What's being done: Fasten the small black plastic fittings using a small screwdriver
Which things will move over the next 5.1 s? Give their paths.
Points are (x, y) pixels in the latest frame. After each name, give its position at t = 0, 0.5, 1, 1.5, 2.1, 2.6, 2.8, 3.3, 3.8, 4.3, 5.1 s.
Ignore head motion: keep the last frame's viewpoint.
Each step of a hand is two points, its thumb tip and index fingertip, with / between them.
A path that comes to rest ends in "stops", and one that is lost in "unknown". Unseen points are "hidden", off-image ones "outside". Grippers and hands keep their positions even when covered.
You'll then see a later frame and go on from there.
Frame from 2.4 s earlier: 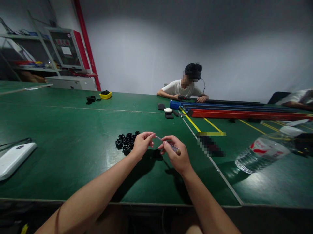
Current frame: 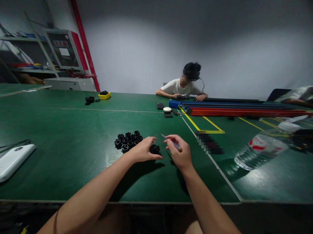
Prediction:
small screwdriver: (173, 143) (174, 148) (173, 151) (170, 151) stops
small black plastic fitting: (155, 150) (156, 146) stops
left hand: (161, 158)/(159, 140) (158, 150)/(161, 142) (157, 149)/(160, 141) (156, 149)/(160, 141) stops
right hand: (167, 140)/(165, 139) (167, 143)/(166, 143) (167, 147)/(166, 149) (164, 149)/(162, 150) stops

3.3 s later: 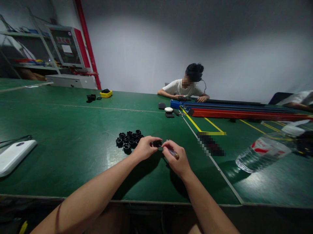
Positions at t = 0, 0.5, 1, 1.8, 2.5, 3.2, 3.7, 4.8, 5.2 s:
small screwdriver: (171, 151) (172, 151) (171, 151) (171, 151) (173, 151) (177, 150) stops
small black plastic fitting: (157, 144) (156, 143) (157, 144) (157, 143) (155, 141) (147, 141) (146, 142) (146, 145) (143, 147)
left hand: (156, 148)/(162, 141) (156, 148)/(161, 140) (156, 148)/(162, 140) (156, 148)/(161, 140) (156, 145)/(159, 140) (149, 144)/(150, 140) (150, 143)/(148, 142) (147, 147)/(150, 140) (137, 129)/(138, 126)
right hand: (164, 148)/(162, 149) (165, 148)/(163, 149) (164, 148)/(162, 149) (164, 148)/(162, 149) (166, 146)/(164, 148) (172, 142)/(168, 146) stops

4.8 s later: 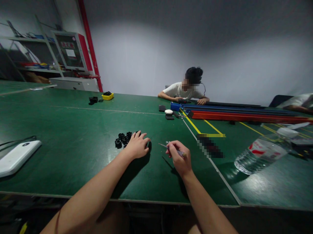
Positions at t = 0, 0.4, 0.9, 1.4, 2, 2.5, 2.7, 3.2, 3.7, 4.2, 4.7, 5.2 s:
small screwdriver: (175, 150) (176, 150) (176, 150) (178, 149) (181, 146) (181, 148) (181, 148) (180, 148) (181, 148) (183, 142) (180, 130) (174, 137)
small black plastic fitting: hidden hidden hidden (122, 131) (148, 135) (157, 145) (157, 145) (157, 146) (158, 147) stops
left hand: (147, 148)/(150, 141) (137, 131)/(138, 128) (128, 132)/(126, 134) (126, 129)/(124, 131) (148, 139)/(150, 135) (158, 149)/(160, 144) (158, 149)/(160, 144) (157, 150)/(160, 145) (159, 151)/(162, 141) (161, 153)/(162, 147) stops
right hand: (169, 144)/(167, 148) (170, 144)/(167, 147) (170, 144)/(167, 148) (171, 143)/(169, 147) (178, 140)/(175, 143) (177, 141)/(174, 143) (177, 142)/(174, 143) (176, 141)/(173, 144) (177, 141)/(174, 143) (178, 136)/(175, 136) (173, 127)/(172, 128) (169, 142)/(169, 139)

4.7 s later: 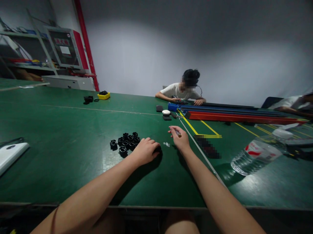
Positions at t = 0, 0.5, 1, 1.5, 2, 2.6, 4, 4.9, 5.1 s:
small screwdriver: (177, 131) (171, 138) (170, 139) (171, 138) (171, 138) (173, 138) (168, 139) (166, 138) (165, 139)
left hand: (158, 154)/(159, 147) (157, 154)/(159, 147) (158, 153)/(158, 146) (159, 150)/(158, 145) (159, 150)/(159, 146) (157, 152)/(158, 146) (157, 144)/(158, 146) (149, 134)/(150, 135) (149, 134)/(150, 134)
right hand: (170, 128)/(169, 129) (166, 143)/(166, 140) (166, 143)/(165, 140) (165, 143)/(166, 140) (167, 142)/(166, 140) (168, 141)/(168, 139) (159, 144)/(164, 142) (166, 138)/(161, 137) (166, 139)/(159, 137)

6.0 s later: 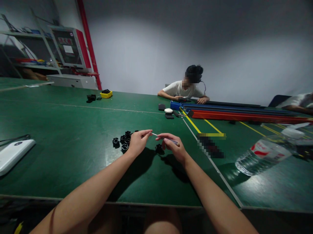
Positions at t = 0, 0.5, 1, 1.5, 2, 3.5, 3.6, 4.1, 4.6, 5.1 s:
small black plastic fitting: (159, 149) (159, 149) (159, 149) (159, 149) (159, 149) (158, 146) (156, 144) (151, 139) stops
left hand: (151, 133)/(152, 131) (151, 133)/(153, 131) (150, 132)/(151, 130) (151, 133)/(152, 130) (151, 133)/(152, 131) (158, 151)/(158, 144) (156, 148)/(156, 141) (151, 143)/(155, 136) (152, 141)/(154, 134) (153, 143)/(156, 136)
right hand: (163, 139)/(158, 137) (163, 140)/(157, 138) (161, 143)/(156, 139) (161, 142)/(156, 138) (162, 141)/(156, 137) (165, 136)/(162, 135) (166, 136)/(162, 135) (167, 138)/(162, 139) (165, 141)/(160, 142) (161, 143)/(158, 144)

